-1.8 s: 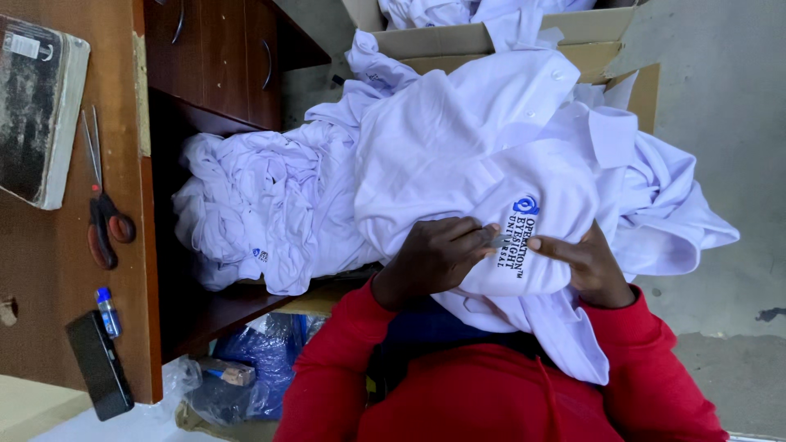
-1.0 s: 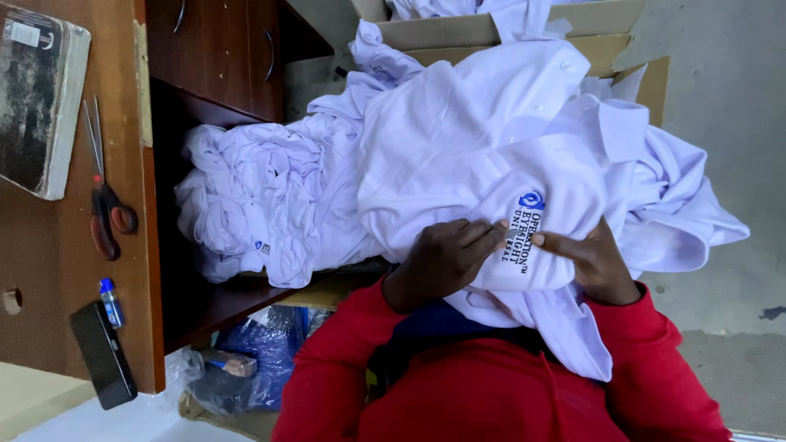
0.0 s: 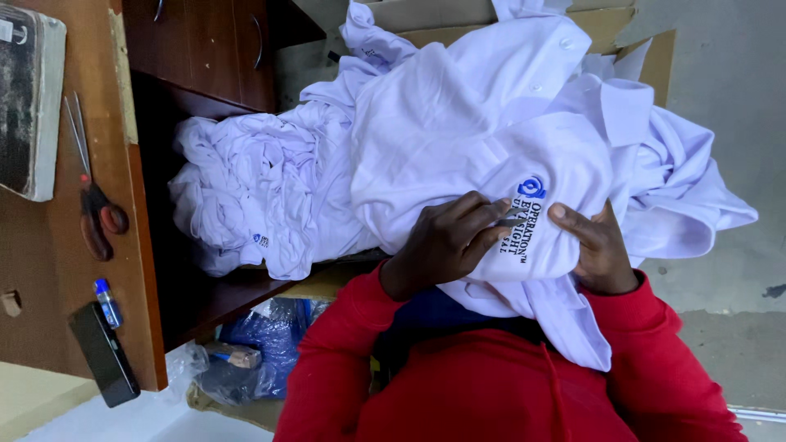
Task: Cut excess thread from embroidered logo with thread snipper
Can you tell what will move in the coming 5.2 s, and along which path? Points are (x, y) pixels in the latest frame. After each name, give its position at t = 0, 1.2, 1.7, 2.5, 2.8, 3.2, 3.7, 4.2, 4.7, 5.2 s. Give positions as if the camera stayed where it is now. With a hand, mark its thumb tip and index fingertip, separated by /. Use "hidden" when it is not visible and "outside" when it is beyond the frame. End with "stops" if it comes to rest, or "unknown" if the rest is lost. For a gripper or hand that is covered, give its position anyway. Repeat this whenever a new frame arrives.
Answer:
white polo shirt with embroidered logo: (494, 172) (491, 172) (493, 170) (494, 171) (493, 170) (492, 172) (497, 166) (517, 175) (498, 195) (497, 199)
small metal thread snipper: (508, 222) (511, 218) (515, 218) (514, 218) (513, 219) (512, 219) (484, 209) (460, 231) (439, 252) (419, 272)
left hand: (506, 227)/(511, 209) (509, 227)/(514, 216) (516, 233)/(515, 215) (514, 226)/(516, 208) (516, 226)/(517, 211) (514, 228)/(517, 212) (503, 203)/(506, 161) (507, 236)/(528, 221) (488, 275)/(491, 247) (441, 255)/(443, 260)
right hand: (555, 210)/(560, 167) (549, 214)/(559, 166) (551, 213)/(565, 163) (553, 214)/(564, 165) (549, 217)/(566, 162) (548, 218)/(565, 165) (536, 231)/(546, 189) (552, 217)/(570, 215) (581, 254)/(577, 267) (590, 257)/(585, 271)

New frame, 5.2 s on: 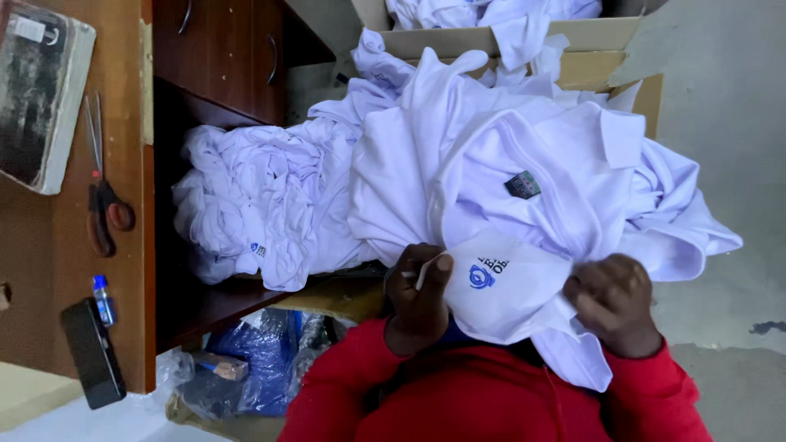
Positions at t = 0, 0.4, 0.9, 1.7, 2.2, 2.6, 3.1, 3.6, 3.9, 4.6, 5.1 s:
white polo shirt with embroidered logo: (497, 211) (493, 214) (498, 209) (497, 203) (475, 170) (484, 193) stops
small metal thread snipper: (421, 275) (445, 307) (456, 298) (464, 236) (500, 195) (514, 236) (512, 235) stops
left hand: (444, 260)/(445, 266) (474, 300)/(477, 298) (471, 287)/(473, 283) (480, 221)/(473, 224) (501, 221)/(501, 179) (508, 248)/(506, 230) (504, 244)/(506, 224) (503, 243)/(507, 224) (499, 236)/(507, 228) (500, 235)/(507, 224) (503, 243)/(505, 224)
right hand: (584, 271)/(579, 285) (625, 339)/(589, 357) (567, 291)/(563, 298) (542, 217)/(532, 239) (530, 192)/(534, 205) (545, 173)/(534, 187) (519, 187)/(526, 196) stops

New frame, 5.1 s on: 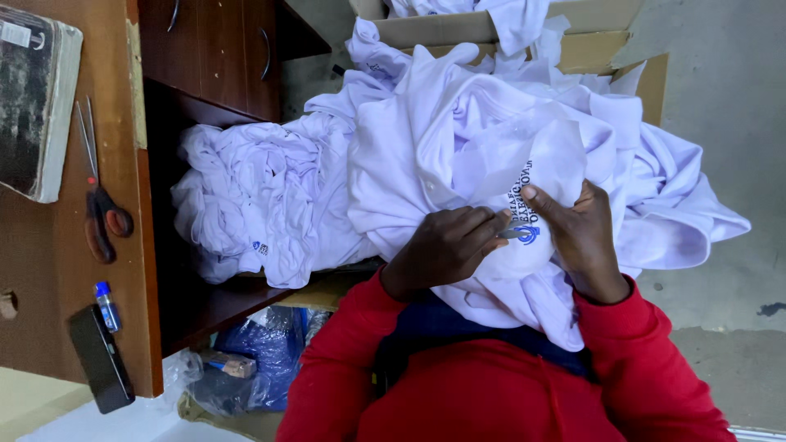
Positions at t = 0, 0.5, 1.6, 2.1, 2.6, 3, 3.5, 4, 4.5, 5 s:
white polo shirt with embroidered logo: (489, 184) (490, 187) (488, 186) (489, 189) (490, 197) (487, 209) (490, 198) (496, 200) (498, 191) (493, 192)
small metal thread snipper: (511, 231) (514, 234) (514, 228) (505, 226) (491, 255) (488, 246) (484, 233) (468, 184) (476, 209) (506, 233)
left hand: (507, 241)/(509, 221) (505, 241)/(513, 223) (507, 236)/(510, 221) (501, 239)/(501, 222) (502, 297)/(509, 233) (458, 222)/(461, 227) (489, 239)/(500, 217) (483, 181)/(471, 179) (503, 224)/(495, 177) (508, 243)/(515, 209)
right hand: (520, 186)/(527, 192) (522, 187)/(528, 192) (522, 186)/(528, 190) (520, 186)/(527, 187) (558, 186)/(540, 179) (549, 239)/(546, 216) (590, 208)/(586, 217) (534, 200)/(537, 191) (523, 198)/(533, 168) (526, 192)/(534, 178)

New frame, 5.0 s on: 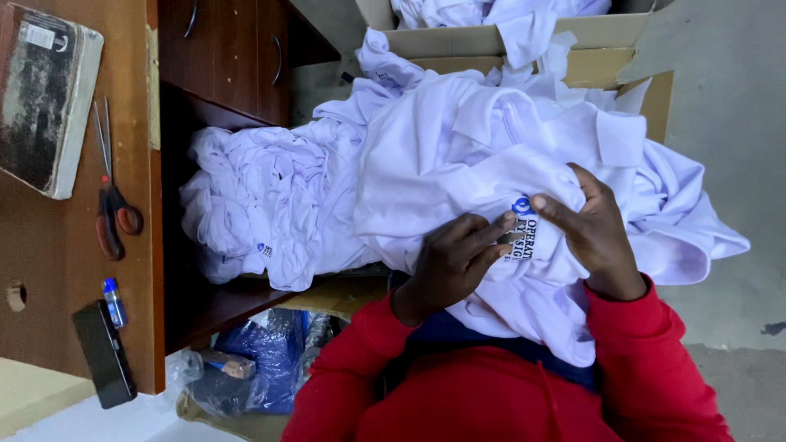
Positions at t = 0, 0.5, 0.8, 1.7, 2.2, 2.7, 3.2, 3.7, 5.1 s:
small metal thread snipper: (507, 237) (513, 242) (504, 235) (506, 240) (508, 237) (504, 232) (505, 275) (510, 239) (510, 237)
left hand: (509, 248)/(517, 214) (516, 251)/(525, 222) (505, 242)/(514, 222) (504, 246)/(518, 223) (504, 246)/(515, 228) (501, 242)/(515, 217) (513, 261)/(523, 256) (509, 249)/(521, 211) (511, 241)/(528, 214)

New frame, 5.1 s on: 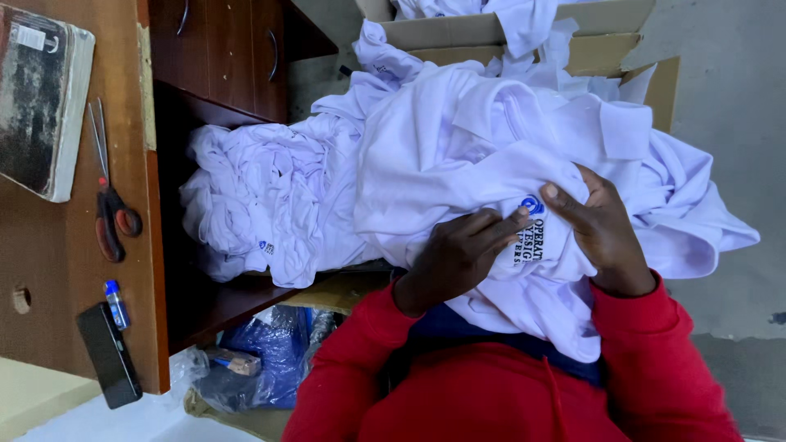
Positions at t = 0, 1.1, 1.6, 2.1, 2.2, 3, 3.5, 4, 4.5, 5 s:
small metal thread snipper: (515, 235) (519, 246) (519, 245) (518, 249) (519, 249) (521, 253) (501, 255) (492, 226) (464, 234) (516, 225)
left hand: (516, 239)/(532, 212) (512, 254)/(523, 226) (512, 254)/(524, 223) (516, 254)/(528, 228) (517, 253)/(530, 229) (515, 261)/(525, 236) (516, 267)/(513, 222) (489, 219)/(499, 193) (492, 234)/(496, 207) (518, 237)/(524, 196)
right hand: (540, 187)/(532, 174) (548, 231)/(567, 177) (549, 236)/(566, 178) (546, 240)/(553, 179) (547, 240)/(553, 180) (547, 238)/(551, 181) (562, 210)/(579, 184) (535, 196)/(527, 150) (515, 193)/(516, 176) (529, 190)/(526, 163)

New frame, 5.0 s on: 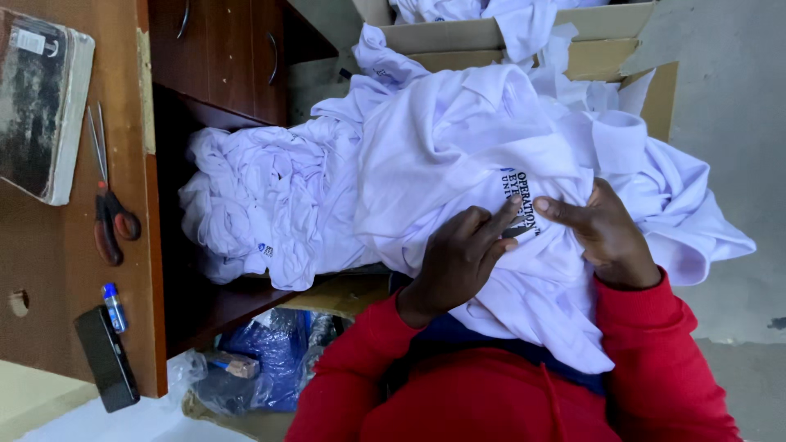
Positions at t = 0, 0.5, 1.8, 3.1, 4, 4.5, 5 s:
small metal thread snipper: (513, 231) (513, 229) (514, 231) (511, 237) (507, 243) (520, 250) (528, 250)
left hand: (515, 243)/(521, 201) (509, 237)/(516, 206) (510, 239)/(517, 209) (503, 245)/(514, 219) (509, 241)/(517, 221) (517, 260)/(519, 228) (526, 262)/(524, 229)
right hand: (525, 195)/(523, 169) (534, 204)/(528, 154) (537, 203)/(524, 155) (543, 197)/(531, 169) (544, 199)/(525, 178) (536, 223)/(521, 180) (536, 225)/(521, 176)

